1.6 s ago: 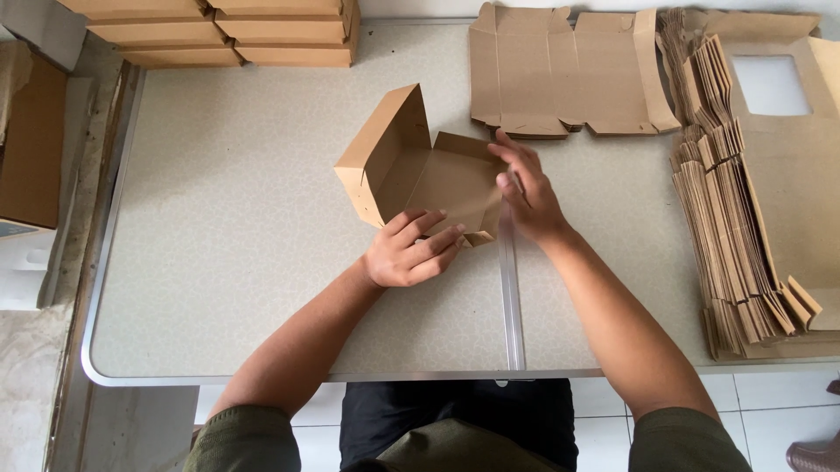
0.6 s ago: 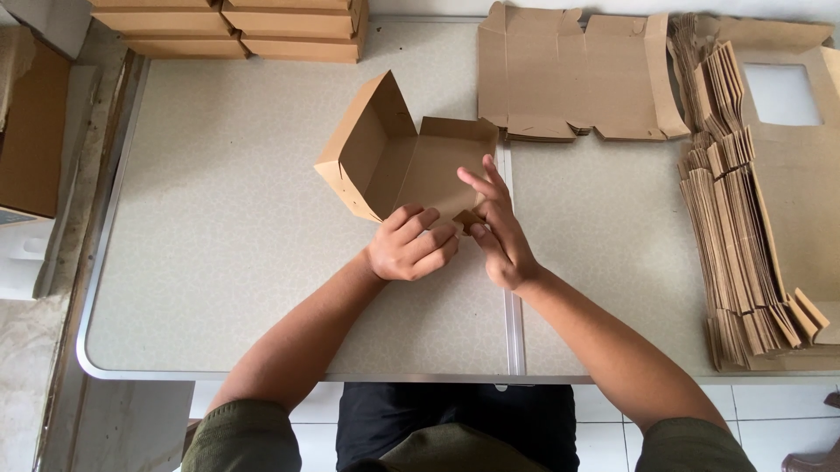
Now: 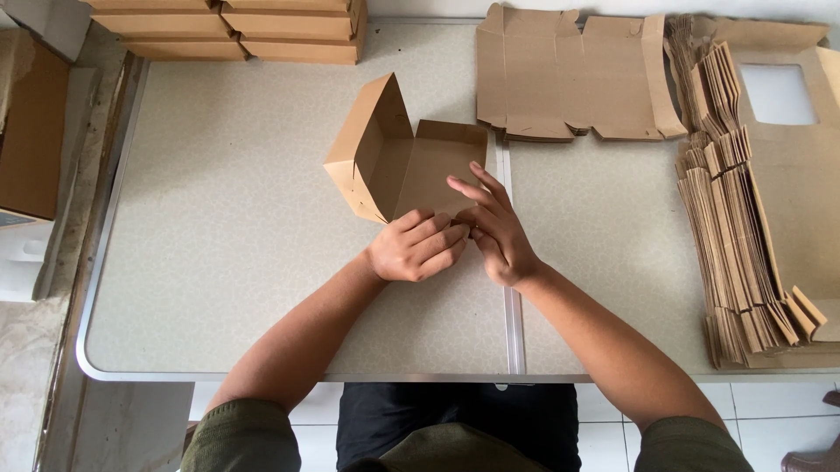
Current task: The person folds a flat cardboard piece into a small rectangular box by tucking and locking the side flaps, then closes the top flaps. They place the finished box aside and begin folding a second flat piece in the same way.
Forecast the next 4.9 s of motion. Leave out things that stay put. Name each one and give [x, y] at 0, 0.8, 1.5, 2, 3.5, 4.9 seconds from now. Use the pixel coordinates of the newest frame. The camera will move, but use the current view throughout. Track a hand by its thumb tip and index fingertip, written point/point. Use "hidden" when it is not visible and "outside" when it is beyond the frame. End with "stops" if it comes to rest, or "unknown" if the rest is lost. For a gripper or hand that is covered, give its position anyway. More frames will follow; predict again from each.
small brown cardboard box: [409, 163] [415, 157] [417, 159] [419, 158] [449, 141] [464, 160]
left hand: [459, 247]/[461, 243] [462, 232]/[458, 231] [462, 227]/[452, 220] [458, 227]/[454, 221] [452, 232]/[447, 231] [452, 246]/[464, 213]
right hand: [478, 226]/[456, 229] [472, 229]/[455, 215] [465, 230]/[460, 226] [464, 223]/[460, 223] [502, 173]/[524, 176] [467, 238]/[476, 217]

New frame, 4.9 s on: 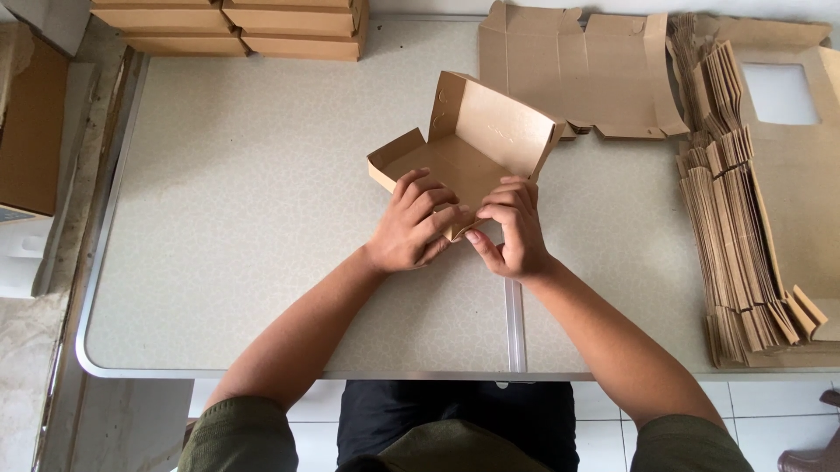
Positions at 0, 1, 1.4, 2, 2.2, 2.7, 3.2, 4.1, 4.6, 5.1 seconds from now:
small brown cardboard box: [467, 157] [467, 161] [465, 154] [472, 139] stops
left hand: [455, 244]/[466, 211] [467, 249]/[470, 221] [465, 242]/[467, 216] [460, 224]/[455, 212] [456, 228]/[457, 214] [447, 229]/[449, 219] [451, 235]/[446, 224] [447, 224]/[450, 219] [453, 225]/[456, 222] [450, 220]/[456, 210]
right hand: [469, 236]/[479, 214] [476, 241]/[471, 232] [471, 233]/[466, 228] [467, 216]/[461, 215] [464, 222]/[459, 224] [455, 233]/[453, 231] [457, 232]/[456, 231] [464, 226]/[464, 230] [460, 224]/[460, 229] [463, 217]/[464, 228]

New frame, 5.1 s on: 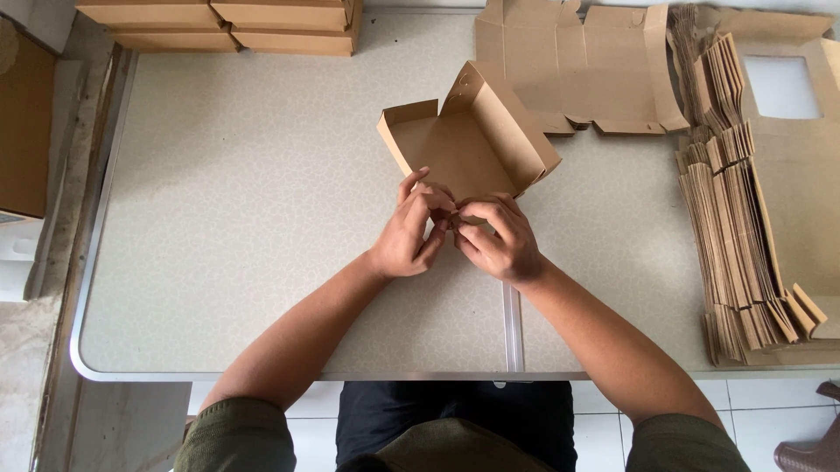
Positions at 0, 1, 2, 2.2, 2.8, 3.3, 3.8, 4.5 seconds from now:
small brown cardboard box: [469, 144] [465, 134] [463, 132] [462, 135] [458, 127] stops
left hand: [447, 220]/[452, 210] [449, 218]/[455, 211] [463, 226]/[464, 211] [459, 230]/[464, 212] [451, 227]/[461, 205] [451, 221]/[457, 203] stops
right hand: [459, 218]/[461, 229] [457, 219]/[463, 228] [459, 213]/[467, 224] [460, 216]/[464, 225] [459, 215]/[456, 220] stops

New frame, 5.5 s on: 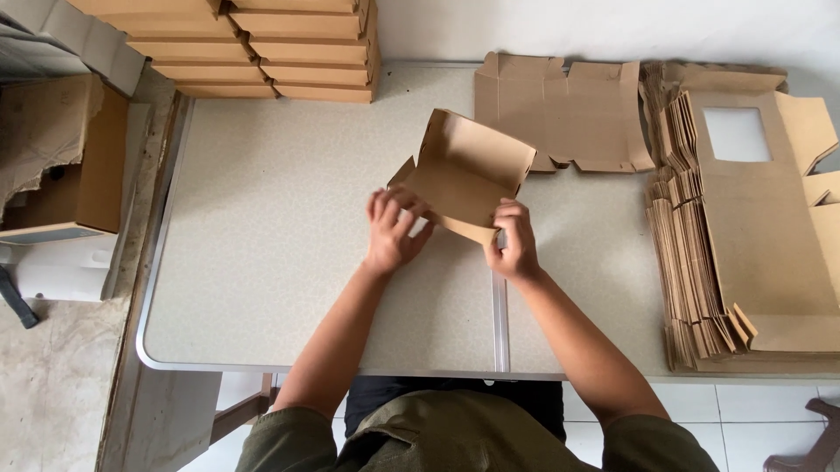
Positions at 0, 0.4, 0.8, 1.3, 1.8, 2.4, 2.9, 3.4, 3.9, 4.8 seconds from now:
small brown cardboard box: [463, 177] [474, 176] [463, 181] [465, 189] [465, 189] [468, 193] [470, 192] [471, 194] [470, 197] [468, 203]
left hand: [433, 217]/[429, 206] [422, 214]/[406, 175] [426, 221]/[401, 165] [425, 219]/[397, 168] [422, 227]/[406, 168] [434, 226]/[408, 180] [436, 227]/[415, 186] [434, 227]/[414, 190] [434, 230]/[416, 189] [432, 224]/[425, 198]
right hand: [495, 228]/[493, 226] [521, 214]/[521, 214] [510, 219]/[518, 216] [510, 217]/[520, 209] [511, 218]/[520, 210] [512, 222]/[525, 205] [513, 222]/[526, 204] [513, 220]/[527, 199] [511, 220]/[529, 189] [512, 220]/[521, 193]

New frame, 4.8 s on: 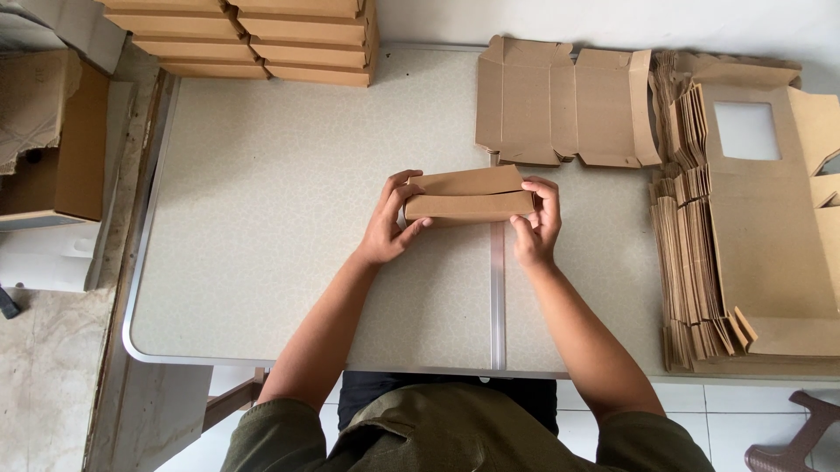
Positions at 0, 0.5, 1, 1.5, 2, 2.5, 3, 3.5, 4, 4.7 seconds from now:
small brown cardboard box: [469, 198] [467, 200] [465, 206] [458, 215] [459, 223] [472, 223] [474, 215] [463, 193] [445, 188] [459, 188]
left hand: [431, 220]/[424, 192] [432, 222]/[421, 198] [429, 215]/[417, 195] [418, 201]/[412, 186] [423, 199]/[422, 201] [454, 233]/[451, 230] [436, 216]/[436, 214] [412, 197]/[404, 202] [408, 191]/[411, 210] [388, 212]/[405, 163]
right hand: [513, 216]/[525, 189] [512, 218]/[523, 186] [508, 211]/[515, 187] [508, 210]/[507, 191] [504, 204]/[500, 203] [466, 232]/[469, 232] [506, 205]/[505, 198] [515, 194]/[530, 182] [470, 224]/[483, 231] [496, 217]/[487, 208]

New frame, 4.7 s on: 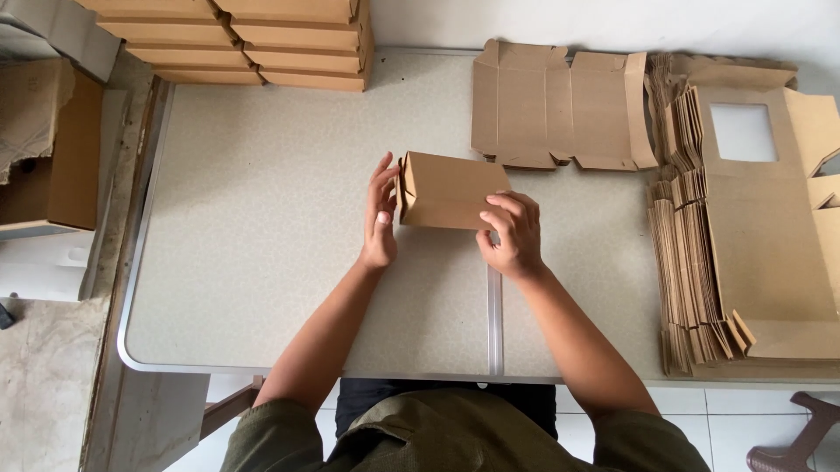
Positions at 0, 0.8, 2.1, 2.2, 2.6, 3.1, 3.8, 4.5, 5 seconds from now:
left hand: [381, 219]/[398, 169] [441, 230]/[433, 176] [416, 207]/[414, 189] [421, 221]/[419, 197] [434, 231]/[421, 216] [446, 195]/[447, 162] [441, 244]/[441, 175] [437, 239]/[441, 172] [419, 197]/[417, 159]
right hand: [491, 221]/[481, 213] [463, 237]/[482, 181] [483, 225]/[488, 204] [472, 235]/[483, 210] [463, 232]/[481, 219] [449, 202]/[458, 168] [451, 242]/[466, 171] [452, 237]/[465, 172] [488, 199]/[504, 154]

